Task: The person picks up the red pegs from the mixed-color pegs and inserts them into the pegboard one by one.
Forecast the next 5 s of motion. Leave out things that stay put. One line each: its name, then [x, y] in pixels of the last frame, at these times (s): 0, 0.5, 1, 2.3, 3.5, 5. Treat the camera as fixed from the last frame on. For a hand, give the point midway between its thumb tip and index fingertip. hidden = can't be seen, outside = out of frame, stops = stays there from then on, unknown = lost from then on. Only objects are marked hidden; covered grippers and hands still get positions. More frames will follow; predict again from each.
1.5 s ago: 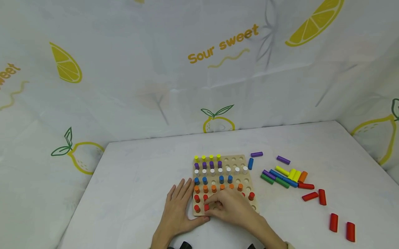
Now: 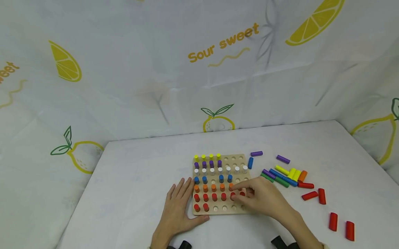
red wooden peg: [305, 185] [305, 185] [305, 185] [305, 185] [279, 177] [215, 206]
right hand: [236, 196] [269, 188] [294, 189] [304, 189] [283, 184] [218, 210]

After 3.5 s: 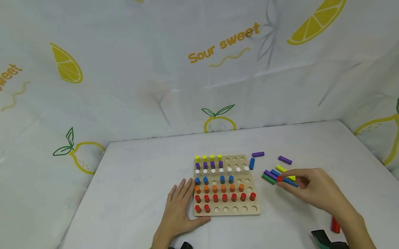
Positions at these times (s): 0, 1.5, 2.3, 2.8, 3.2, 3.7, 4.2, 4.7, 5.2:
red wooden peg: [281, 178] [216, 207] stops
right hand: [285, 185] [219, 211] [217, 211] [221, 211] [221, 211] [225, 207] [246, 200] [281, 197] [308, 200]

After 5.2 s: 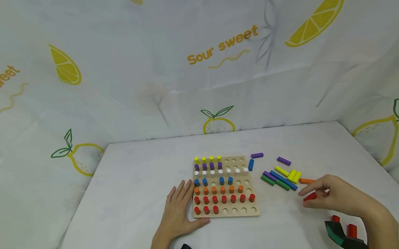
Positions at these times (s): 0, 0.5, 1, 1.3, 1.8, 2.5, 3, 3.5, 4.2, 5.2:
red wooden peg: [310, 198] [310, 198] [310, 197] [309, 198] [300, 192] [273, 193] [252, 197] [234, 202] [226, 209] [225, 209]
right hand: [307, 201] [312, 203] [310, 203] [308, 201] [303, 196] [276, 198] [255, 200] [236, 206] [228, 212] [234, 206]

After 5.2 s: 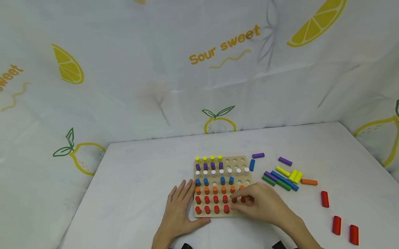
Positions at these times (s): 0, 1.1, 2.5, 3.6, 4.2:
red wooden peg: [325, 199] [325, 199] [327, 201] [303, 195] [281, 199]
right hand: [235, 206] [313, 208] [329, 207] [308, 199] [283, 203]

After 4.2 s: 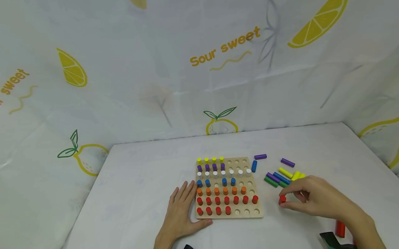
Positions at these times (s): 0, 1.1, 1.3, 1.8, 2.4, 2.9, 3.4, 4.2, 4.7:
red wooden peg: [282, 200] [237, 210] stops
right hand: [285, 205] [240, 214] [241, 214] [241, 214] [241, 213] [242, 213] [251, 210] [282, 214] [314, 220]

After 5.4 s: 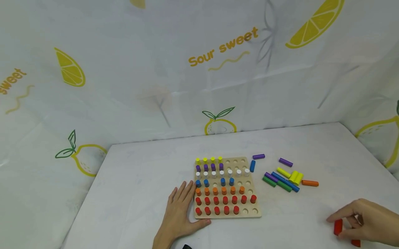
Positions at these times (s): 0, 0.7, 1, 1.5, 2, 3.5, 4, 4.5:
red wooden peg: [338, 227] [336, 225] [335, 224] [333, 221] [319, 215] [251, 207] [246, 208] [246, 209]
right hand: [338, 232] [334, 231] [335, 231] [333, 227] [323, 219] [255, 211] [250, 213] [249, 213]

